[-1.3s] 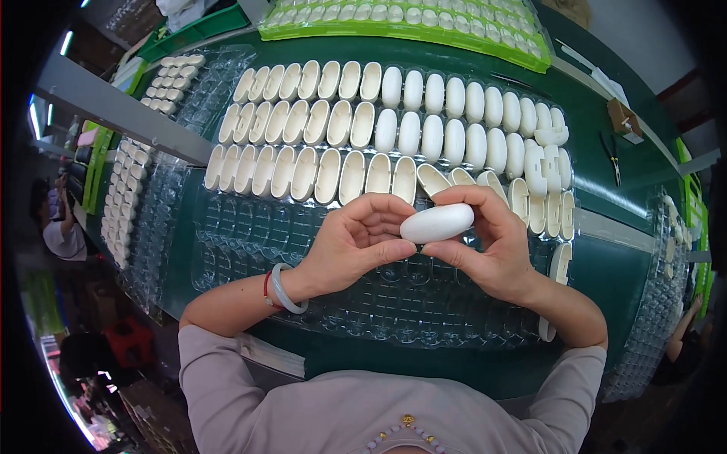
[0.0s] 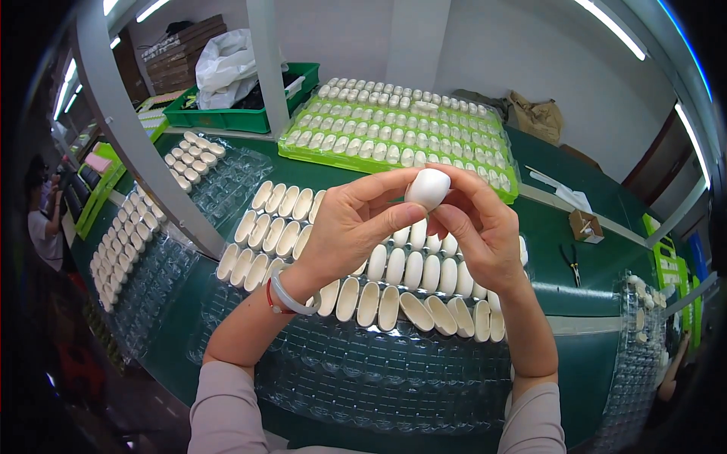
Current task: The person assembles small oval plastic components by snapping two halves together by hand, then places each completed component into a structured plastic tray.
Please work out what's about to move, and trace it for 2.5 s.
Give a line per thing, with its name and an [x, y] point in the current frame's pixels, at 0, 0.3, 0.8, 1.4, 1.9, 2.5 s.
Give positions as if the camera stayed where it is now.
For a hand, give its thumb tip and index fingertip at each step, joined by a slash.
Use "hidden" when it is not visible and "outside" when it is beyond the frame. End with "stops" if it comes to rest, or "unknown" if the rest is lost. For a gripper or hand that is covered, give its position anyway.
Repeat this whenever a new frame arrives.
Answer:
white oval plastic shell: [427, 190] [429, 189] [430, 200] [426, 205] [459, 141] [637, 321]
left hand: [419, 214]/[423, 171] [420, 211]/[428, 178] [426, 228]/[417, 178] [434, 237]/[411, 156] [414, 207]/[385, 143] [432, 365]/[456, 347]
right hand: [439, 215]/[429, 171] [438, 215]/[431, 168] [443, 207]/[435, 179] [445, 199]/[405, 191] [471, 148]/[460, 151] [637, 329]/[637, 333]

